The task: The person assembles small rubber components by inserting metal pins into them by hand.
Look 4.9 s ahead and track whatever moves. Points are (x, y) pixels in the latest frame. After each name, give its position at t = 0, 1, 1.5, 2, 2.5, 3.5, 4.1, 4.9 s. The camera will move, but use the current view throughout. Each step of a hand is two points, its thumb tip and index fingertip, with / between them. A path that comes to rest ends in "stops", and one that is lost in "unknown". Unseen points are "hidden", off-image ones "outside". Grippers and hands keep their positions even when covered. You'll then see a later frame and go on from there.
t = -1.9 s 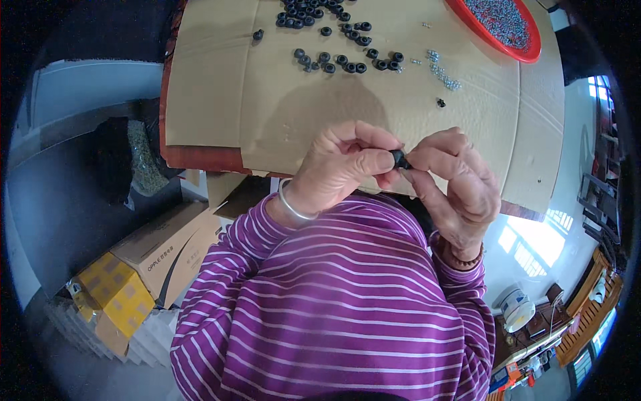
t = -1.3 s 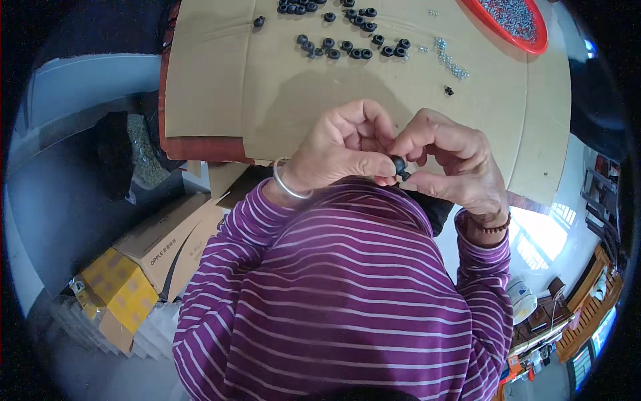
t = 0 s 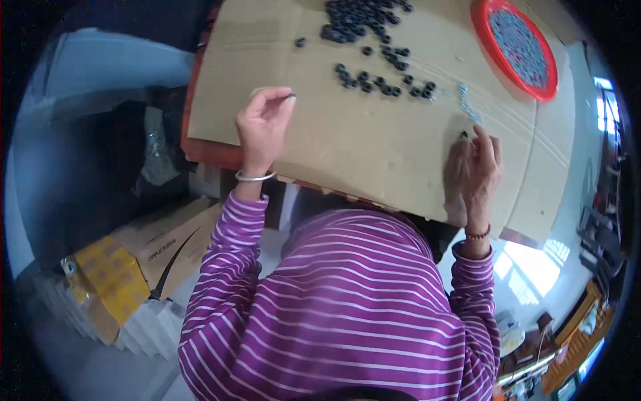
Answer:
black rubber cap: (291, 95) (275, 69) (268, 57) stops
black rubber cap: (363, 76) (363, 76) (363, 76) (375, 79) (396, 122) (412, 163) (405, 148) (404, 179)
small metal spring pin: hidden hidden hidden hidden hidden (432, 171) (422, 177) (411, 184)
left hand: (288, 100)/(286, 92) (287, 50)/(280, 45) (351, 77)/(346, 59) (375, 88)/(376, 76) (384, 122)/(397, 111) (396, 156)/(412, 146) (393, 144)/(401, 135) (395, 178)/(400, 169)
right hand: (469, 144)/(474, 127) (466, 142)/(467, 132) (461, 143)/(462, 135) (454, 145)/(455, 133) (452, 104)/(452, 96) (437, 181)/(439, 168) (438, 142)/(439, 124) (414, 186)/(420, 179)

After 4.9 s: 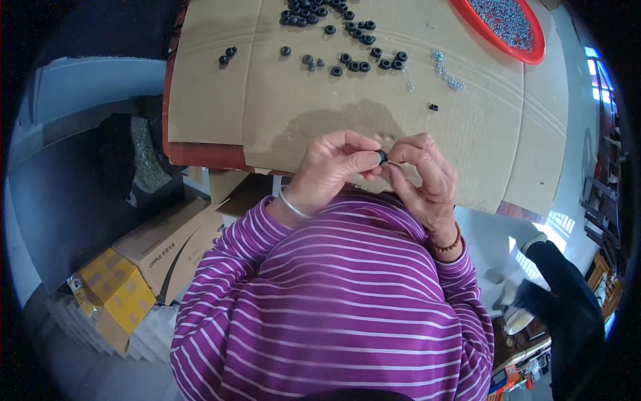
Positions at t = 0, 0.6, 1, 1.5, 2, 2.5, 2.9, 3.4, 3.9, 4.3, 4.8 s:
black rubber cap: (381, 156) (384, 159) (382, 161) (371, 141) (362, 118) (367, 118) (386, 144) (390, 154) (389, 165) (384, 193) (357, 137)
small black plug: hidden hidden hidden (398, 149) (395, 102) stops
small metal spring pin: (389, 161) hidden hidden hidden hidden (399, 120) (403, 146) (404, 160) (386, 151) (373, 144) (359, 138)
left hand: (371, 156)/(377, 146) (370, 157)/(379, 150) (373, 158)/(378, 150) (362, 142)/(367, 134) (356, 119)/(358, 110) (353, 118)/(360, 105) (376, 146)/(380, 131) (379, 156)/(384, 141) (379, 166)/(384, 155) (380, 189)/(388, 180) (343, 134)/(359, 123)
right hand: (393, 163)/(397, 155) (391, 169)/(398, 158) (397, 169)/(395, 161) (407, 158)/(408, 153) (411, 104)/(417, 91) (404, 130)/(408, 122) (408, 164)/(417, 155) (407, 169)/(417, 156) (398, 181)/(408, 160) (385, 203)/(392, 173) (404, 109)/(399, 95)

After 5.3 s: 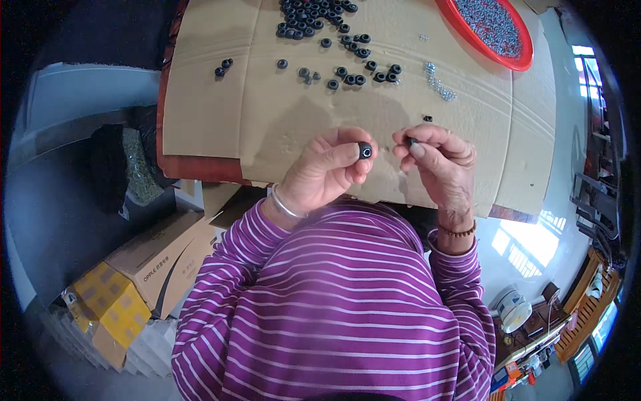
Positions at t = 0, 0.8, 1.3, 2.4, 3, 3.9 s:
black rubber cap: (365, 150) (394, 169) (394, 168) (390, 215) (345, 267) (235, 48)
small black plug: (411, 142) (420, 170) (409, 176) (395, 220) hidden hidden
small metal spring pin: (367, 152) (396, 169) hidden hidden hidden hidden
left hand: (350, 148)/(366, 134) (375, 164)/(390, 153) (376, 161)/(389, 149) (380, 216)/(386, 169) (355, 264)/(355, 234) (286, 80)/(284, 63)
right hand: (415, 147)/(410, 129) (422, 174)/(419, 163) (402, 186)/(416, 174) (392, 237)/(387, 199) (360, 270)/(358, 256) (408, 154)/(405, 145)

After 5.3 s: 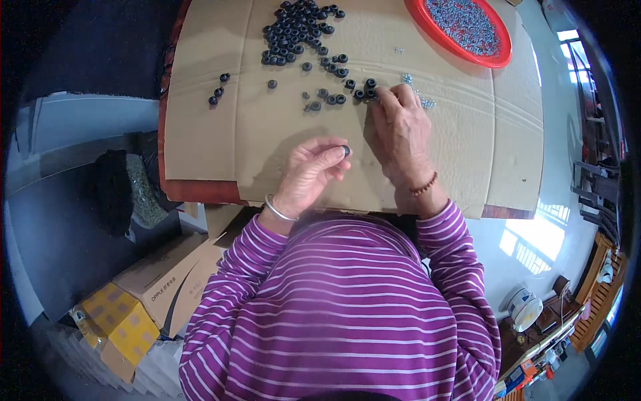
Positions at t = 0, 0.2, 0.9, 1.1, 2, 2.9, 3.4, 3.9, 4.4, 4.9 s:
black rubber cap: (345, 151) (345, 149) (357, 160) (355, 158) (367, 165) (368, 174) (361, 222) (347, 178) (368, 175) (376, 177)
small black plug: (393, 132) (393, 132) (393, 132) (393, 132) (393, 132) (393, 132) (393, 132) (388, 131) (393, 170) (396, 185)
small metal spring pin: hidden hidden hidden (394, 167) (386, 166) (376, 178) (364, 178) (351, 179) (372, 176) (380, 178)
left hand: (336, 152)/(343, 141) (336, 150)/(343, 139) (341, 159)/(355, 141) (341, 156)/(354, 143) (352, 161)/(362, 151) (360, 172)/(367, 160) (356, 217)/(364, 211) (337, 176)/(347, 169) (355, 173)/(367, 163) (362, 174)/(373, 163)
right hand: (379, 104)/(380, 93) (386, 105)/(386, 97) (401, 171)/(406, 161) (403, 171)/(400, 164) (392, 172)/(396, 164) (383, 183)/(387, 179) (367, 228)/(370, 201) (400, 138)/(399, 126) (403, 180)/(407, 162) (402, 191)/(407, 181)

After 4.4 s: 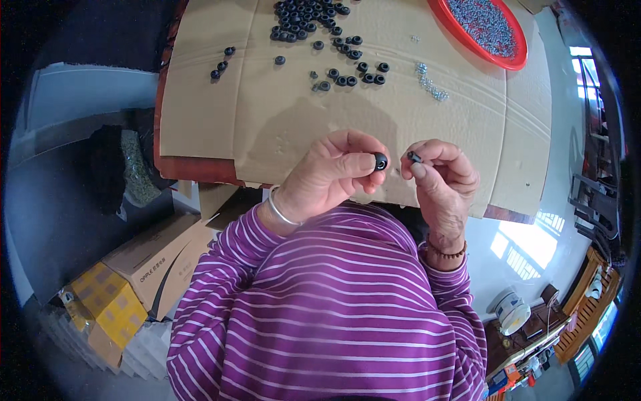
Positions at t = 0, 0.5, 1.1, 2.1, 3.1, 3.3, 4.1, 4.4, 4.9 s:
black rubber cap: (380, 161) (389, 165) (387, 167) (385, 172) (372, 197) (372, 197) (341, 204) (308, 155) (266, 96)
small black plug: (414, 157) (416, 173) (399, 175) (394, 179) (378, 205) (379, 203) hidden hidden hidden
left hand: (364, 159)/(377, 150) (372, 161)/(384, 150) (372, 166)/(383, 152) (375, 177)/(381, 161) (372, 189)/(376, 162) (373, 191)/(373, 166) (348, 205)/(356, 189) (241, 79)/(236, 73) (229, 61)/(224, 52)
right hand: (413, 171)/(419, 153) (412, 182)/(419, 173) (400, 185)/(411, 175) (396, 190)/(403, 181) (382, 222)/(375, 185) (385, 222)/(377, 187) (354, 226)/(356, 205) (376, 157)/(378, 147) (439, 132)/(442, 123)

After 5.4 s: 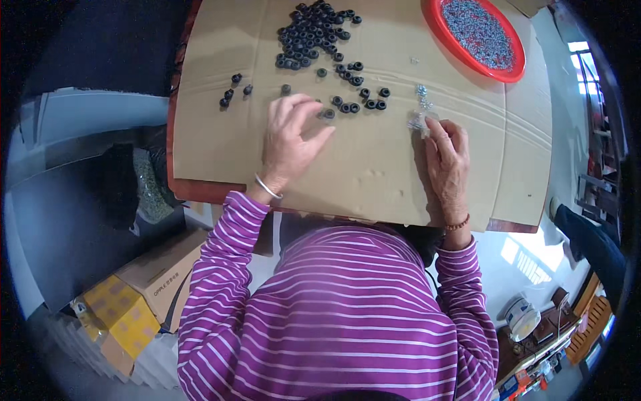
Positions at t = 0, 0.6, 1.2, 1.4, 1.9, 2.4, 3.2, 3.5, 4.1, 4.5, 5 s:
black rubber cap: (329, 114) (325, 124) (347, 144) (357, 156) (370, 173) (381, 184) (388, 196) (388, 199) (386, 223) (356, 193) (339, 182)
small metal spring pin: hidden (414, 147) (414, 161) (414, 166) (413, 181) (416, 192) (396, 200) (395, 202) (372, 197) (359, 194) (346, 183)
left hand: (324, 126)/(316, 109) (329, 133)/(322, 121) (342, 153)/(344, 135) (344, 156)/(351, 141) (357, 170)/(368, 158) (369, 182)/(381, 169) (375, 191)/(390, 178) (378, 195)/(391, 182) (383, 225)/(386, 217) (348, 191)/(357, 182) (334, 182)/(341, 171)
right hand: (434, 137)/(431, 121) (421, 155)/(421, 143) (413, 164)/(412, 157) (411, 169)/(409, 161) (422, 186)/(419, 174) (421, 199)/(423, 186) (398, 207)/(407, 202) (396, 210)/(406, 206) (384, 230)/(388, 192) (386, 193)/(390, 174) (386, 177)/(388, 169)

